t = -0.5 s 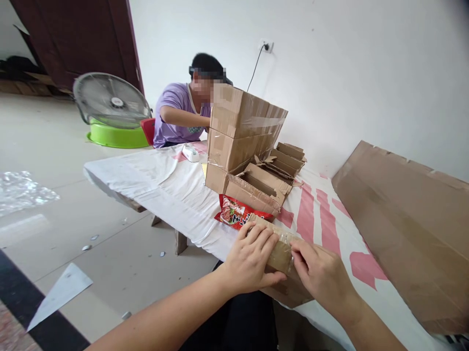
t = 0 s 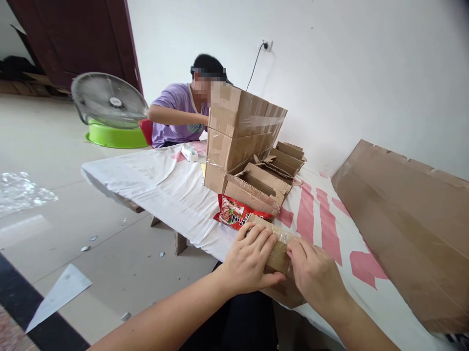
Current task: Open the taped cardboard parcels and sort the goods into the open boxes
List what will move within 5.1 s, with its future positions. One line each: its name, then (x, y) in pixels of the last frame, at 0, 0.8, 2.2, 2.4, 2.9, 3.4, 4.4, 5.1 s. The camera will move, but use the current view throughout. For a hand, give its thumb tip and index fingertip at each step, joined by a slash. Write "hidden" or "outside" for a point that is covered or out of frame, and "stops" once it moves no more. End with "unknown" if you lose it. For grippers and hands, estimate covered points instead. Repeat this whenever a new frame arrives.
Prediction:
strip of clear tape: (286, 241) (362, 295) hidden hidden hidden hidden hidden hidden
left hand: (288, 277)/(280, 238) (285, 270)/(280, 238) (270, 270)/(283, 255) (253, 294)/(270, 292) (250, 264)/(260, 258) (249, 266)/(257, 260) stops
right hand: (294, 248)/(290, 256) (374, 312)/(370, 317) (334, 324)/(338, 290) (331, 334)/(312, 313) (309, 299)/(303, 297) (284, 294)/(281, 265) (289, 273)/(296, 253) (332, 248)/(315, 246)

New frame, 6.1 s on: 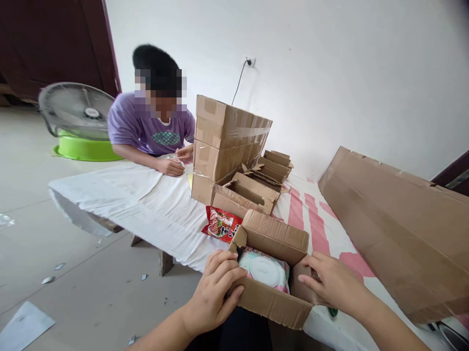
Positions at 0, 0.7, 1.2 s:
left hand: (237, 284)/(247, 276) (238, 282)/(248, 275) (222, 243)/(222, 227)
right hand: (304, 275)/(305, 273) (287, 252)/(283, 253) (286, 252)/(280, 244)

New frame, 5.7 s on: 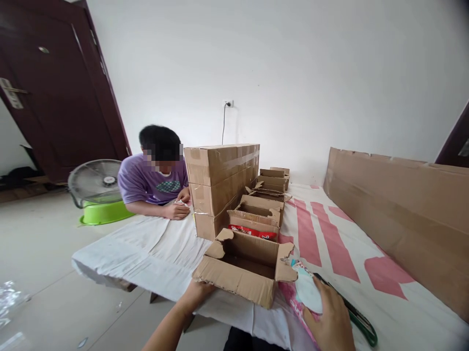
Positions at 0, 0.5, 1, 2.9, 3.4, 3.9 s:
teal and pink wet wipes pack: (303, 292) (303, 291) (308, 290) (348, 336) (311, 319) (307, 321)
right hand: (305, 300)/(313, 276) (306, 300)/(317, 279) (316, 305)/(326, 281) unknown

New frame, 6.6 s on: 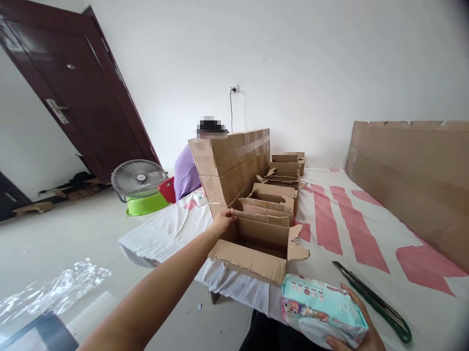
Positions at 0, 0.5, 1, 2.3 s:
teal and pink wet wipes pack: (322, 311) (298, 302) (252, 285) (249, 282)
left hand: (240, 210)/(238, 214) (238, 209)/(239, 208) (233, 212)/(233, 212) (224, 263)/(228, 260)
right hand: (331, 329)/(341, 288) (304, 316)/(318, 284) (256, 302)/(277, 272) (260, 302)/(276, 274)

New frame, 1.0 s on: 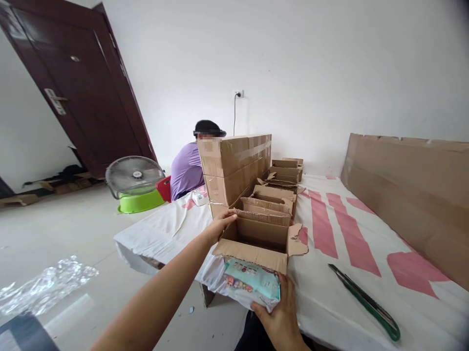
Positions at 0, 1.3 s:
left hand: (236, 212)/(235, 213) (225, 261)/(228, 259)

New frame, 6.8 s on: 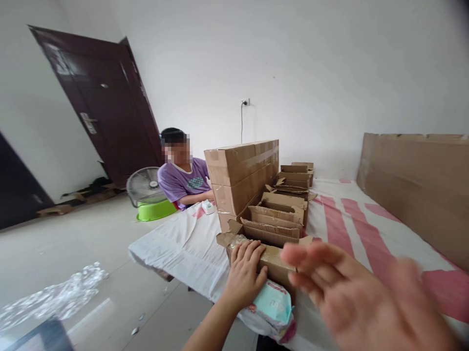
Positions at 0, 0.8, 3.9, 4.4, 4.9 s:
right hand: (357, 255)/(319, 244) (353, 241)/(318, 238) (374, 281)/(345, 265) (357, 288)/(337, 280) (325, 302)/(319, 301)

